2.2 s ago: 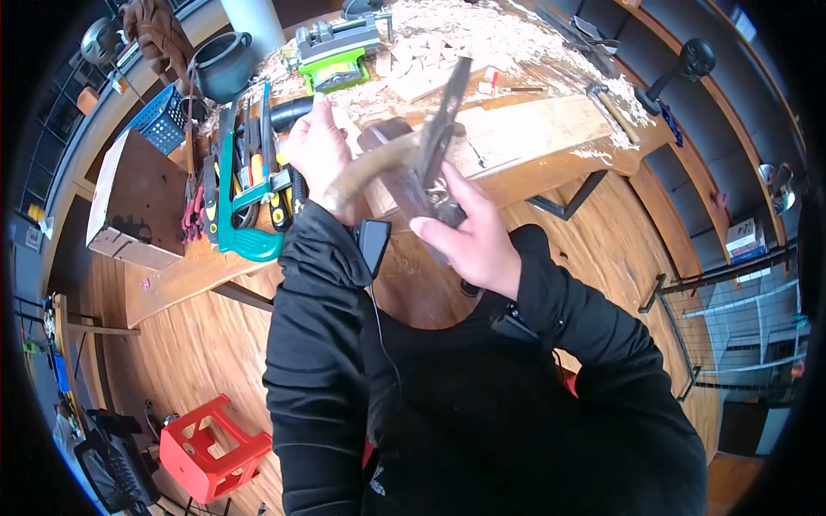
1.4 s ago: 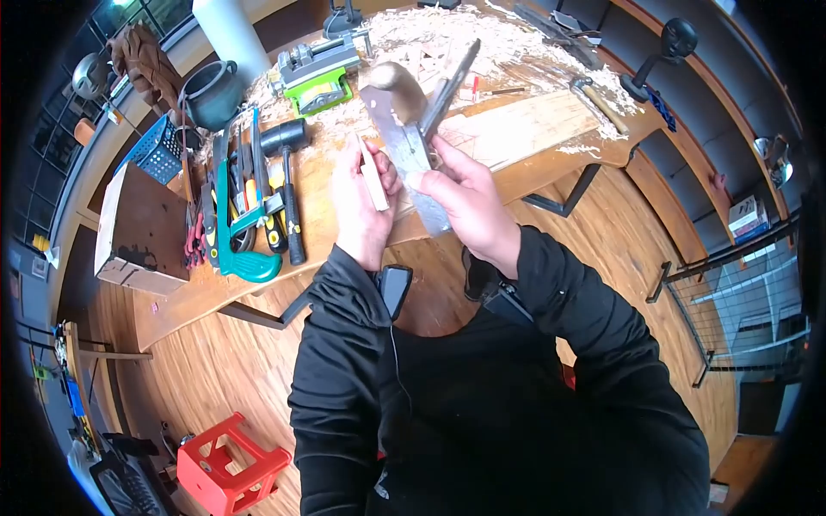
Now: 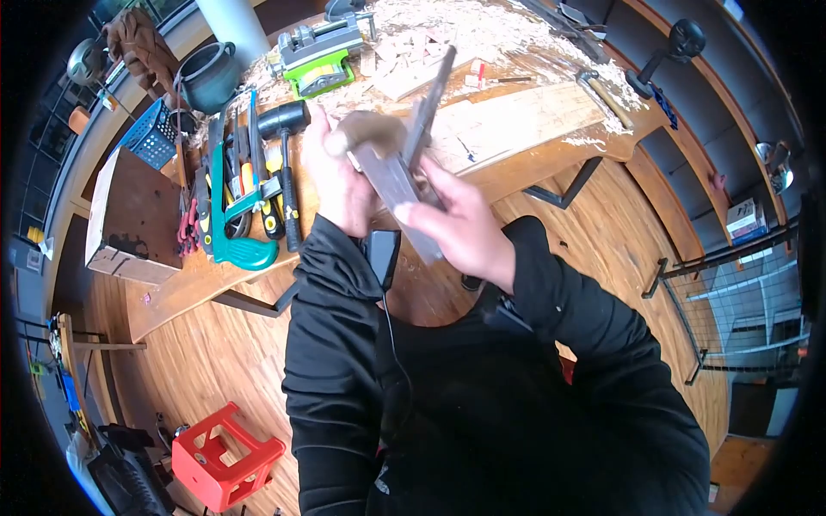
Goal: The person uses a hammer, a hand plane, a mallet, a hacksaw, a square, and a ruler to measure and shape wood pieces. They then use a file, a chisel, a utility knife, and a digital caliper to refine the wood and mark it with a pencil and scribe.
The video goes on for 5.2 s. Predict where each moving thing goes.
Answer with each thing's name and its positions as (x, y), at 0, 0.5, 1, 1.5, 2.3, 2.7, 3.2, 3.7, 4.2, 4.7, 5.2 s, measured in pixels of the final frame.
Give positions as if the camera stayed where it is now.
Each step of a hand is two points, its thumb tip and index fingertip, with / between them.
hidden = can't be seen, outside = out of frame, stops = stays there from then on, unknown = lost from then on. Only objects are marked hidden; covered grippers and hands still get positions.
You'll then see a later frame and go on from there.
dark wooden hand plane with crossbar handle: (395, 178) (422, 148) (462, 127) (569, 80) (597, 86) (508, 146) (359, 217) (314, 158) (395, 104) (412, 99) (508, 18)
small pale notched wood piece: (346, 144) (360, 165) (366, 165) (359, 162) (388, 153) (392, 164) (309, 227) (278, 214) (348, 180) (380, 174) (421, 111)
left hand: (319, 109)/(356, 106) (336, 127)/(349, 143) (336, 130)/(360, 140) (335, 124)/(356, 133) (390, 110)/(391, 119) (413, 123)/(424, 128) (352, 215)/(355, 215) (291, 178)/(299, 183) (363, 146)/(364, 156) (343, 120)/(363, 129) (414, 77)/(425, 91)
right hand: (405, 208)/(398, 157) (431, 182)/(433, 135) (466, 159)/(480, 117) (556, 113)/(574, 93) (562, 127)/(592, 103) (506, 197)/(501, 176) (430, 223)/(394, 174) (403, 172)/(398, 154) (433, 155)/(430, 128) (436, 157)/(430, 149) (519, 53)/(523, 52)

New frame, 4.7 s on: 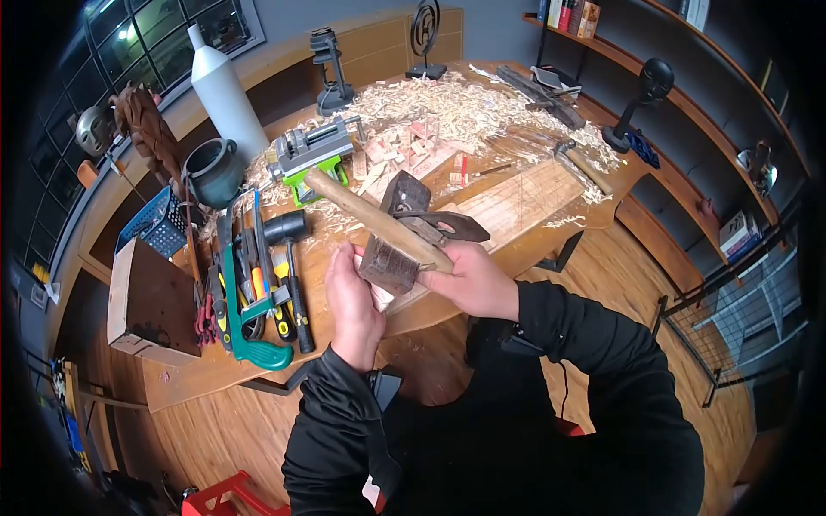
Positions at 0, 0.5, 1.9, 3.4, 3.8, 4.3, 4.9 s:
dark wooden hand plane with crossbar handle: (398, 232) (484, 117) (493, 66) (486, 71) stops
small pale notched wood piece: (377, 292) (407, 235) (431, 110) (279, 273) (234, 318) (241, 272) (264, 195)
black rubber mallet: (285, 235) (285, 235) (285, 235) (285, 235) (289, 236) (297, 241) (363, 135)
left hand: (340, 243)/(359, 252) (399, 200)/(410, 212) (429, 104)/(437, 115) (274, 245)/(299, 253) (222, 296)/(244, 299) (240, 263)/(259, 271) (246, 182)/(265, 188)
right hand: (422, 277)/(418, 267) (496, 147)/(500, 144) (514, 73)/(512, 73) (348, 254)/(346, 252) (272, 285)/(287, 281) (290, 287)/(292, 285) (356, 130)/(350, 134)

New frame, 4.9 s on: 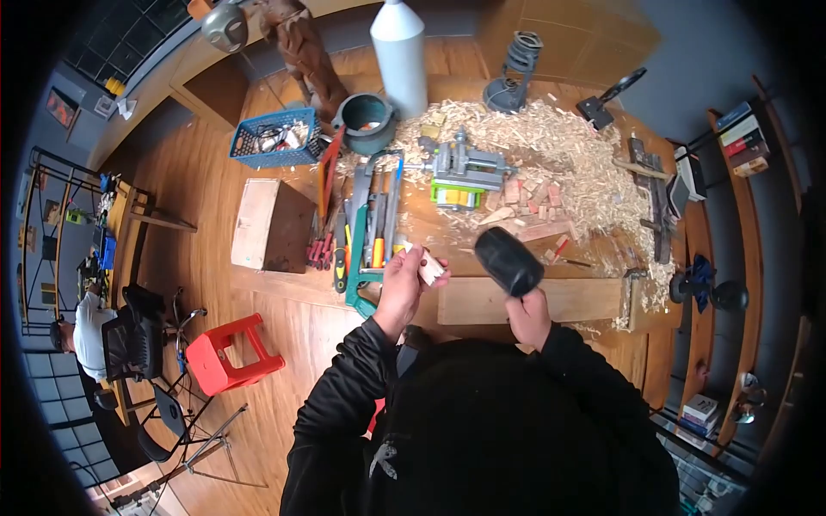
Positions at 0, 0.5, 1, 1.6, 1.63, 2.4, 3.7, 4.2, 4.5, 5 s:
small pale notched wood piece: (427, 264) (506, 271) (492, 285) (497, 334) (496, 334) (500, 297) (495, 283) (494, 274) stops
black rubber mallet: (508, 263) (523, 308) (516, 307) (546, 323) (544, 324) (540, 303) (512, 305) (514, 288) stops
left hand: (417, 246)/(428, 252) (501, 255)/(507, 263) (487, 273)/(495, 279) (501, 316)/(503, 328) (500, 316)/(502, 327) (504, 286)/(506, 301) (500, 254)/(500, 282) (490, 275)/(496, 263) (496, 284)/(496, 266) (498, 283)/(496, 271)
right hand: (505, 288)/(501, 284) (534, 329)/(531, 326) (524, 324)/(522, 324) (548, 339)/(547, 337) (547, 339)/(546, 337) (542, 319)/(543, 315) (519, 322)/(523, 319) (519, 308)/(525, 316) (516, 307)/(518, 312) (522, 300)/(524, 301)

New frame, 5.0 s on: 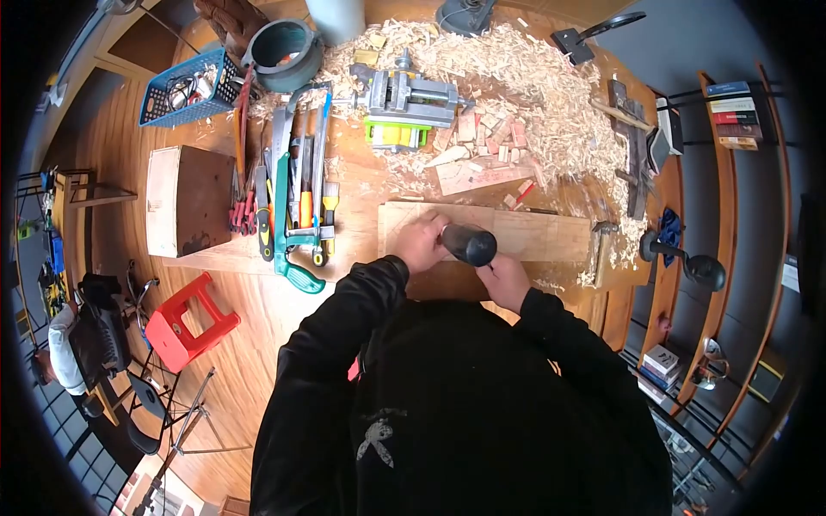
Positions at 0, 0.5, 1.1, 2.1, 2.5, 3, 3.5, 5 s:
small pale notched wood piece: (441, 232) hidden hidden hidden hidden (433, 220) (433, 181) (425, 163)
black rubber mallet: (470, 245) (468, 244) (468, 250) (463, 250) (465, 253) (493, 245) (499, 251) (493, 224)
left hand: (449, 241)/(446, 227) (448, 245)/(448, 225) (445, 248)/(448, 227) (445, 244)/(453, 229) (446, 244)/(452, 230) (442, 231)/(435, 220) (429, 186)/(433, 171) (289, 221)/(270, 215)
right hand: (478, 266)/(480, 266) (477, 264)/(478, 265) (478, 268)/(478, 268) (480, 271)/(483, 274) (480, 273)/(484, 276) (499, 267)/(505, 275) (503, 275)/(508, 281) (507, 244)/(512, 246)

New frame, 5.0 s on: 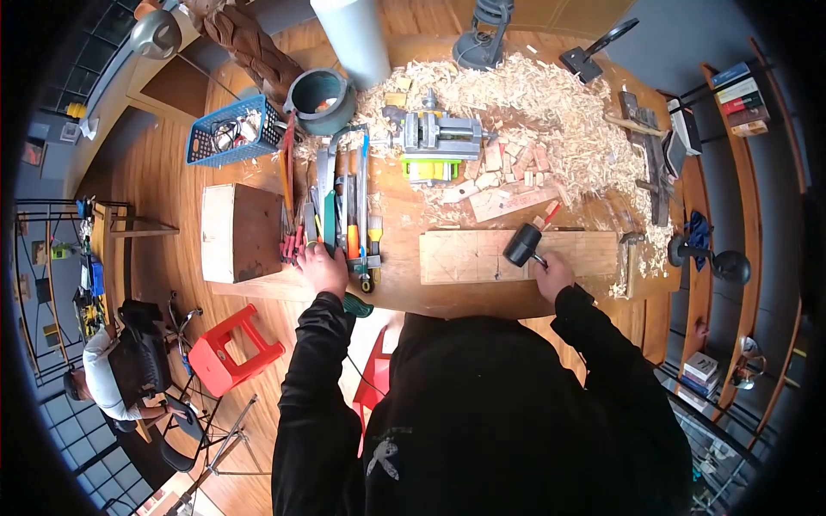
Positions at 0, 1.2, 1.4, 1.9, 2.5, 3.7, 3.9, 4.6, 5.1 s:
black rubber mallet: (524, 245) (656, 245) (665, 250) (660, 251) (660, 240) (653, 217) stops
green hacksaw: (332, 237) (331, 238) (335, 235) (325, 240) (333, 245) (335, 254) (335, 258) (333, 266) (324, 260)
left hand: (338, 252)/(319, 247) (336, 243)/(321, 245) (337, 244)/(320, 243) (328, 254)/(310, 252) (338, 260)/(315, 254) (340, 267)/(326, 274) (341, 268)/(326, 275) (339, 278)/(327, 285) (330, 275)/(317, 282)
right hand: (539, 263)/(544, 264) (639, 266)/(638, 272) (651, 270)/(649, 275) (645, 270)/(644, 276) (645, 260)/(644, 263) (642, 232)/(646, 235) (645, 221)/(650, 220) (616, 150)/(632, 147) (568, 123)/(588, 120)

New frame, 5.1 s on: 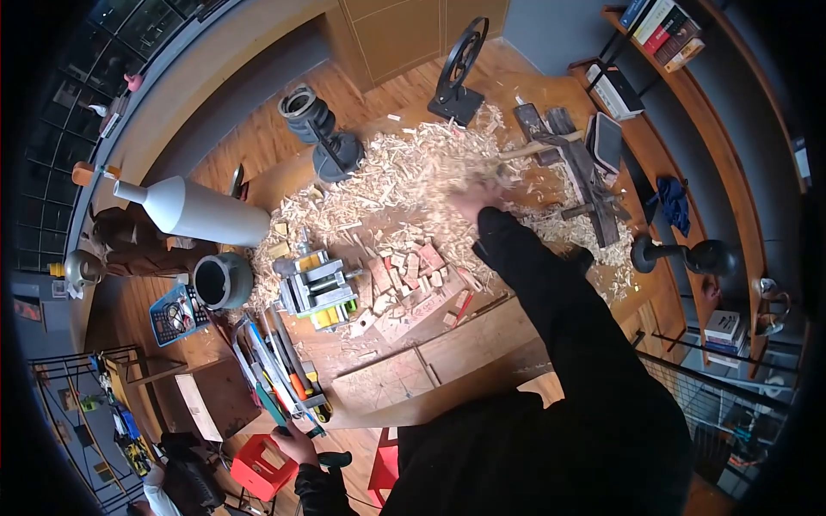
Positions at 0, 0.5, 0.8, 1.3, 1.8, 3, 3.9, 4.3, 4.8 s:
right hand: (451, 197)/(478, 173) (545, 232)/(564, 221) (552, 225)/(579, 220) (475, 239)/(492, 211) (608, 255)/(624, 239) (566, 252)/(587, 246) (549, 245)/(566, 226) (495, 227)/(513, 195) (480, 203)/(488, 185)

